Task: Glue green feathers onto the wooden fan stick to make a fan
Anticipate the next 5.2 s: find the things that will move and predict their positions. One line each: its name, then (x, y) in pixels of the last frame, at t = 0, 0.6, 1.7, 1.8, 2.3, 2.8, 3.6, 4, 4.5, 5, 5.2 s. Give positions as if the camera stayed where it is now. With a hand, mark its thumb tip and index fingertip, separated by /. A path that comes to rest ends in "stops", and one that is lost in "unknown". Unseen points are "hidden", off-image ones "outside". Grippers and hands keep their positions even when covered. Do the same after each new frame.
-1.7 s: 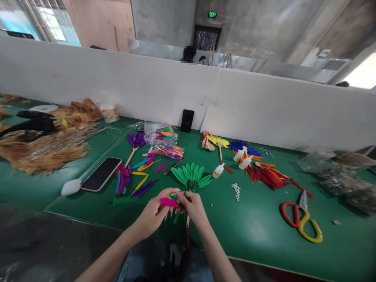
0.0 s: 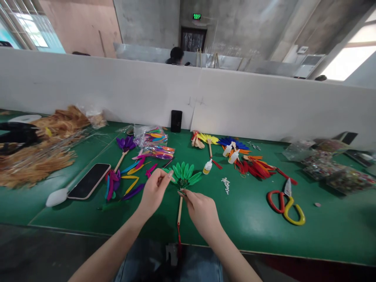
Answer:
green feather: hidden hidden (193, 222) (193, 223) (196, 222) (197, 224) (196, 225) (195, 222) (193, 207) stops
left hand: (173, 176)/(171, 185) (190, 188)/(191, 190) (187, 190)/(191, 195) (187, 189)/(190, 196) (185, 185)/(195, 192) (186, 189)/(195, 189) (180, 182)/(190, 185) (183, 191)/(190, 192) (180, 189)/(187, 189) (178, 188)/(184, 189) (178, 187)/(184, 188)
right hand: (184, 194)/(182, 192) (188, 194)/(185, 188) (189, 203)/(187, 224) (188, 203)/(187, 224) (190, 200)/(188, 221) (190, 202)/(189, 223) (190, 203)/(189, 225) (191, 205)/(179, 213) (183, 196)/(181, 205) (179, 206)/(177, 195) (180, 197)/(179, 205)

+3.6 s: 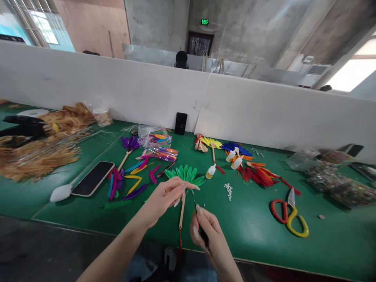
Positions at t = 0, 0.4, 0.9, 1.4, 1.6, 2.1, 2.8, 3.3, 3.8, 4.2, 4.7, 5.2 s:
green feather: (202, 230) (201, 227) (199, 212) (198, 212) (198, 211) (202, 212) (197, 209) (199, 207) (201, 209) (200, 209) (198, 206) (200, 209)
left hand: (187, 186)/(197, 189) (190, 195)/(197, 197) (187, 193)/(194, 193) (185, 191)/(191, 193) (185, 190)/(190, 192) (186, 200)/(182, 205) (186, 190)/(184, 200) (185, 193)/(185, 200) (184, 195)/(185, 202) (184, 190)/(187, 199) (184, 189)/(183, 196) (186, 194)/(183, 198)
right hand: (196, 207)/(194, 230) (198, 209)/(184, 217) (190, 200)/(187, 208) (186, 210)/(183, 199) (187, 201)/(185, 209) (188, 204)/(184, 209) (187, 201)/(183, 209) (187, 202)/(183, 201) (189, 201)/(183, 205) (193, 200)/(185, 198) (197, 201)/(187, 192) (189, 199)/(182, 205)

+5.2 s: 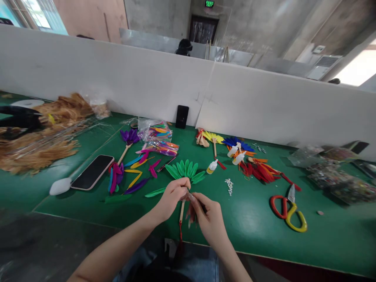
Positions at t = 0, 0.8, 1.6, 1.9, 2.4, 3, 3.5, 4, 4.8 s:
green feather: (201, 207) (204, 208) (203, 213) (202, 212) (209, 214) (207, 223) (207, 221) (206, 220) (202, 218)
left hand: (187, 191)/(184, 195) (189, 189)/(187, 197) (187, 193)/(186, 200) (185, 195)/(182, 199) (187, 202)/(185, 206) (186, 202)/(186, 209) (183, 202)/(182, 206) (180, 198)/(178, 202) (184, 199)/(182, 204)
right hand: (191, 196)/(183, 202) (195, 196)/(187, 202) (198, 202)/(190, 200) (197, 203)/(189, 202) (194, 203)/(197, 223) (193, 206)/(189, 218) (193, 205)/(189, 218) (192, 205)/(188, 217) (196, 208)/(188, 210)

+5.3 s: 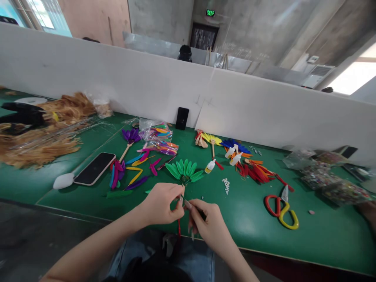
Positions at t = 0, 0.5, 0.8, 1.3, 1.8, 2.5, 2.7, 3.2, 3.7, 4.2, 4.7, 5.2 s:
green feather: (200, 213) (207, 226) (205, 232) (198, 239) (204, 232) (215, 224) (213, 219) (201, 211) (199, 183) (200, 179) stops
left hand: (179, 202)/(180, 203) (138, 198)/(133, 207) unknown
right hand: (188, 204)/(187, 220) (191, 212)/(186, 224) (189, 218)/(183, 231) (183, 225)/(178, 236) (191, 219)/(189, 234) (203, 210)/(195, 219) (202, 209)/(197, 214) (194, 211)/(196, 221) (208, 192)/(205, 188) (205, 179)/(199, 183) (202, 175)/(204, 191) (200, 173)/(201, 188)

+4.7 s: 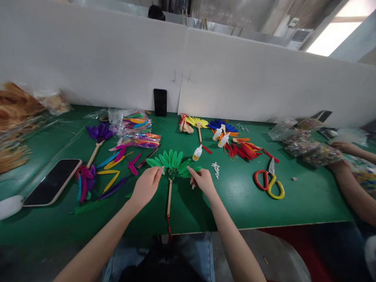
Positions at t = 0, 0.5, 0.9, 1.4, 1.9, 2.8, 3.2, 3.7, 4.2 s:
left hand: (162, 171)/(164, 174) (169, 191)/(173, 173) (172, 198)/(176, 177) stops
right hand: (188, 168)/(192, 183) (185, 165)/(188, 181) (184, 166)/(188, 181) (186, 166)/(190, 171) (194, 165)/(194, 167) (199, 164)/(198, 166) stops

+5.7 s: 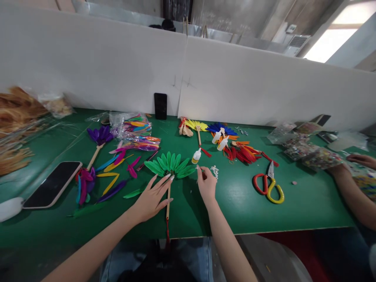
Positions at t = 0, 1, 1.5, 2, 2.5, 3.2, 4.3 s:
green feather fan on wooden stick: (170, 174) (170, 174) (160, 174) (167, 168) (166, 168) (168, 171) (170, 173)
green feather: (186, 173) (186, 174) (176, 168) (183, 166) (185, 168) (187, 175) (186, 181)
left hand: (171, 200)/(176, 181) (169, 196)/(164, 177) (164, 197)/(161, 175) (166, 195)/(163, 172) (169, 180)/(171, 184) (171, 181)/(173, 190) (169, 176)/(172, 186)
right hand: (199, 168)/(197, 170) (197, 177)/(196, 172) (174, 194)/(170, 196) (163, 184)/(162, 189) (163, 186)/(162, 189) (200, 163)/(197, 166) (192, 169)/(192, 177)

